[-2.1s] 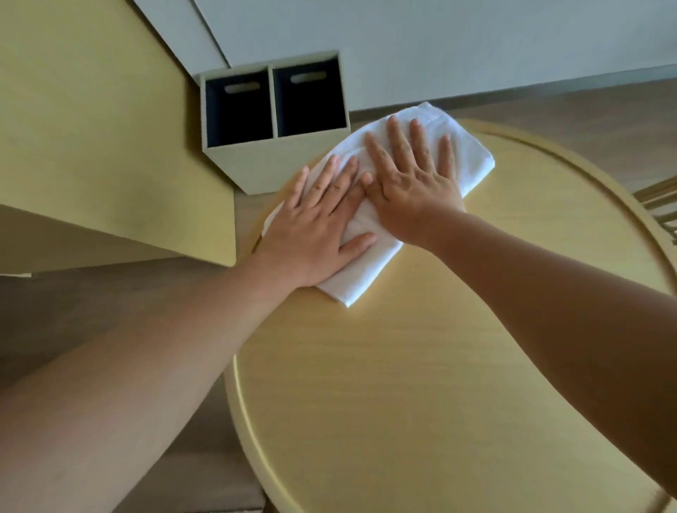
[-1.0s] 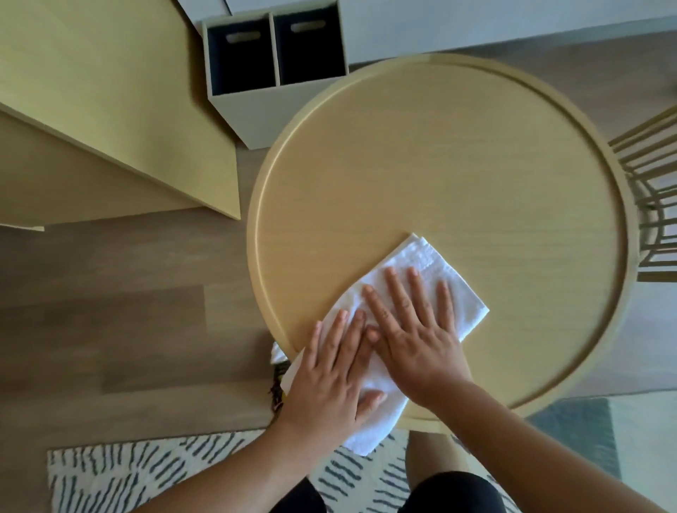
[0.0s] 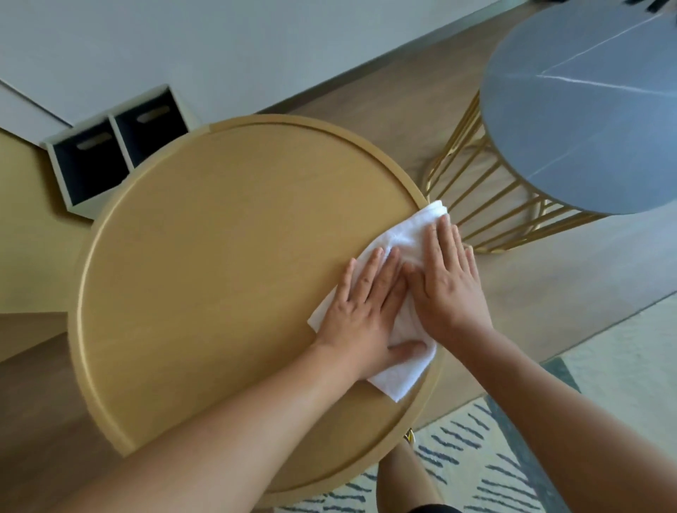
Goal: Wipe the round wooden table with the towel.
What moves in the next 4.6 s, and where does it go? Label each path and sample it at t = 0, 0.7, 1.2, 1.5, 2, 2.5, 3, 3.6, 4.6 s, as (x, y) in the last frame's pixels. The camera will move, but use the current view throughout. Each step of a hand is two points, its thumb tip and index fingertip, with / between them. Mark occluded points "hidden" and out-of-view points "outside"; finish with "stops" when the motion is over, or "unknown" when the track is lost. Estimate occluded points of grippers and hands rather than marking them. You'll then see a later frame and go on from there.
white towel: (391, 299) (314, 184) (196, 191) (137, 243) (116, 365) (175, 417) (316, 441) (398, 321) (226, 211)
left hand: (423, 340)/(401, 262) (336, 187)/(318, 139) (193, 201)/(166, 161) (135, 257)/(101, 224) (132, 397)/(77, 364) (194, 484)/(168, 421) (300, 488)/(313, 429) (425, 345)/(429, 281) (247, 227)/(209, 196)
right hand: (411, 262)/(436, 224) (327, 127)/(339, 137) (171, 150)/(192, 142) (96, 209)/(130, 205) (63, 355)/(81, 334) (148, 429)/(161, 381) (315, 442)/(352, 398) (429, 275)/(455, 249) (194, 190)/(184, 162)

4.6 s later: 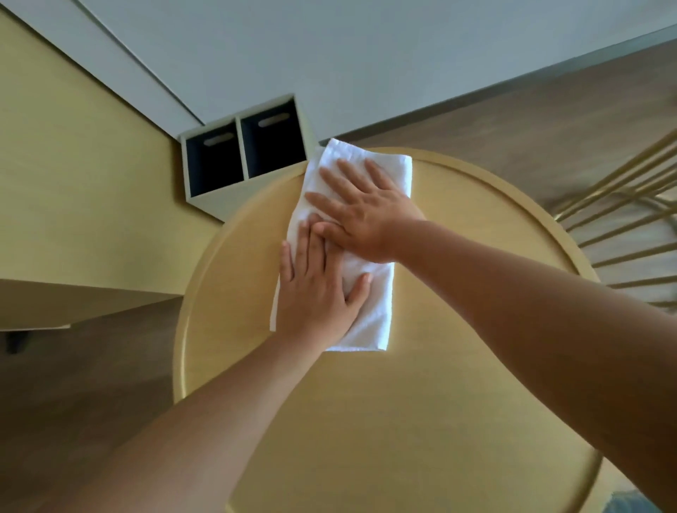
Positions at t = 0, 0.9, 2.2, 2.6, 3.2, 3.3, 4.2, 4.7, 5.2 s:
white towel: (343, 249) (459, 488) (327, 239) (377, 250) (336, 353) (346, 381) (321, 398) outside hidden
left hand: (364, 272)/(327, 228) outside/(447, 442) (330, 270)/(318, 212) (381, 285)/(374, 222) (342, 392)/(328, 325) (347, 422)/(345, 353) (236, 366)/(233, 363) outside unknown
right hand: (319, 223)/(311, 189) (450, 458)/(476, 395) (308, 220)/(324, 175) (360, 228)/(379, 182) (316, 335)/(336, 280) (332, 365)/(353, 306) (396, 349)/(389, 333) unknown

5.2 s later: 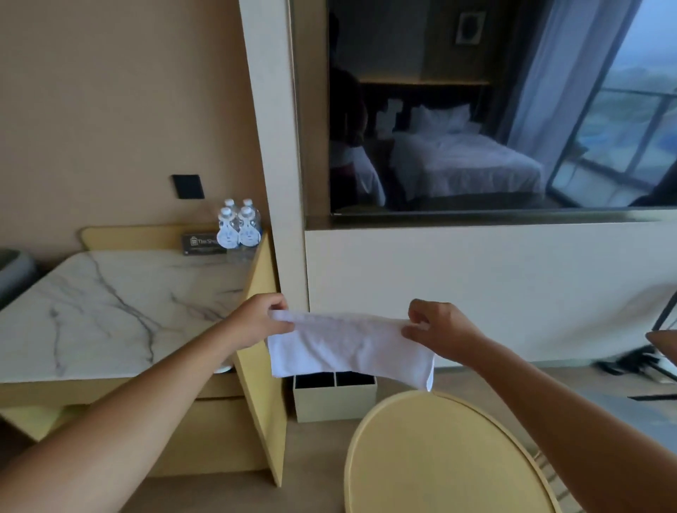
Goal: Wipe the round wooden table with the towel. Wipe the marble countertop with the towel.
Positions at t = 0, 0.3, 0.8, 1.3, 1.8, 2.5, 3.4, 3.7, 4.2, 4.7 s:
white towel: (351, 345) (306, 359) (164, 423) (56, 408) (92, 338) (100, 287) (157, 290) (169, 306) (197, 327) (208, 335)
left hand: (293, 327)/(278, 320) (237, 348)/(224, 343) (53, 443)/(47, 460) outside (15, 341)/(10, 347) (109, 262)/(120, 262) (145, 265)/(159, 268) (159, 304)/(169, 288) (176, 328)/(187, 315) (158, 343)/(162, 319)
right hand: (407, 332)/(422, 328) (361, 328)/(379, 327) (228, 362)/(229, 360) (130, 355)/(132, 355) (155, 309)/(155, 306) (126, 266)/(107, 266) (166, 303)/(174, 305) (182, 304)/(197, 289) (207, 334)/(208, 321) (182, 343)/(196, 323)

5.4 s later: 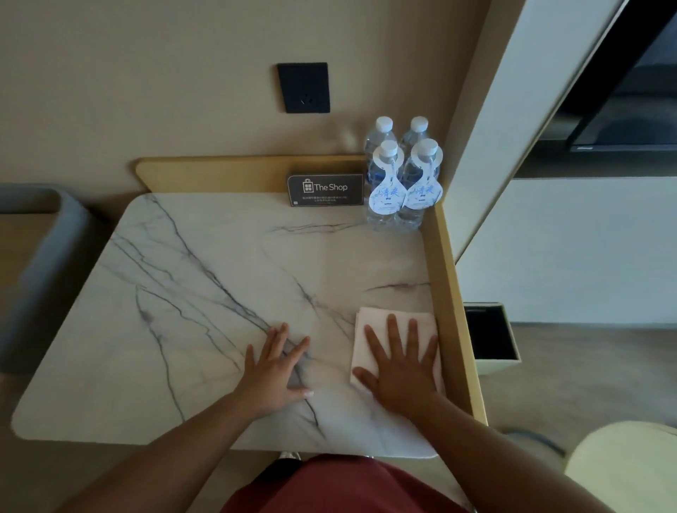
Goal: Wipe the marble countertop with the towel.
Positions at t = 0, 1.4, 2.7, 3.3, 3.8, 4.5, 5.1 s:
white towel: (396, 352) (342, 259) (145, 224) (230, 213) (254, 219) (130, 251) (98, 300)
left hand: (313, 389)/(305, 334) (231, 337)/(222, 297) (132, 305)/(128, 272) (166, 309)/(161, 273) (174, 313)/(167, 276) (96, 334)/(80, 301) (67, 371)/(38, 336)
right hand: (359, 366)/(373, 324) (310, 271)/(327, 242) (117, 241)/(126, 214) (201, 225)/(216, 203) (224, 230)/(242, 207) (98, 266)/(116, 242) (62, 318)/(77, 286)

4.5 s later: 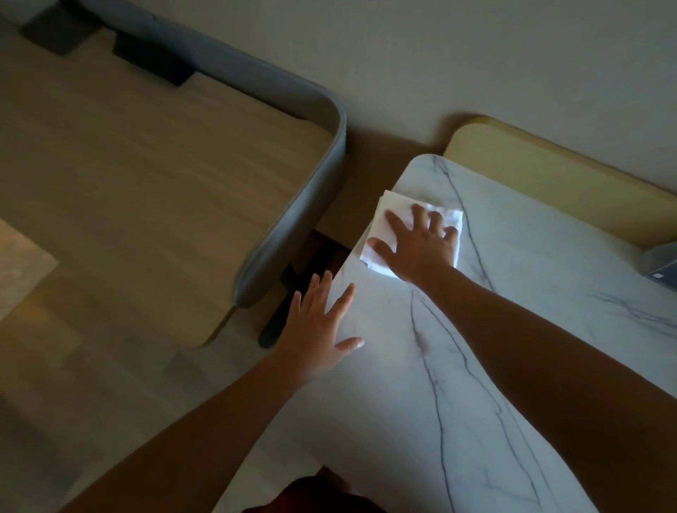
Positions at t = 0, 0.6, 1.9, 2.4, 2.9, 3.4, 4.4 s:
white towel: (413, 237) (371, 290) outside outside outside outside (376, 346)
left hand: (363, 336)/(351, 280) (332, 374)/(306, 307) outside/(417, 456) outside outside outside/(613, 491) (344, 358)/(333, 308)
right hand: (375, 240)/(393, 211) (333, 295)/(348, 255) outside/(416, 490) outside outside outside (330, 349)/(356, 306)

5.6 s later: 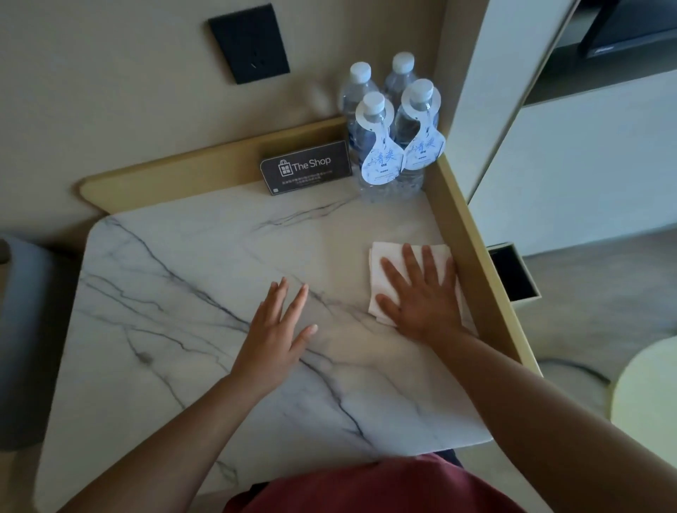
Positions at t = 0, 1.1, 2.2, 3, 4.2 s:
white towel: (416, 288) (128, 278) (325, 246) (443, 358) (156, 458)
left hand: (314, 323)/(303, 286) (25, 390)/(18, 358) (240, 324)/(239, 294) (352, 380)/(349, 330) (80, 451)/(75, 407)
right hand: (383, 296)/(390, 263) (98, 299)/(105, 264) (295, 258)/(302, 225) (406, 359)/(418, 319) (120, 511)/(119, 445)

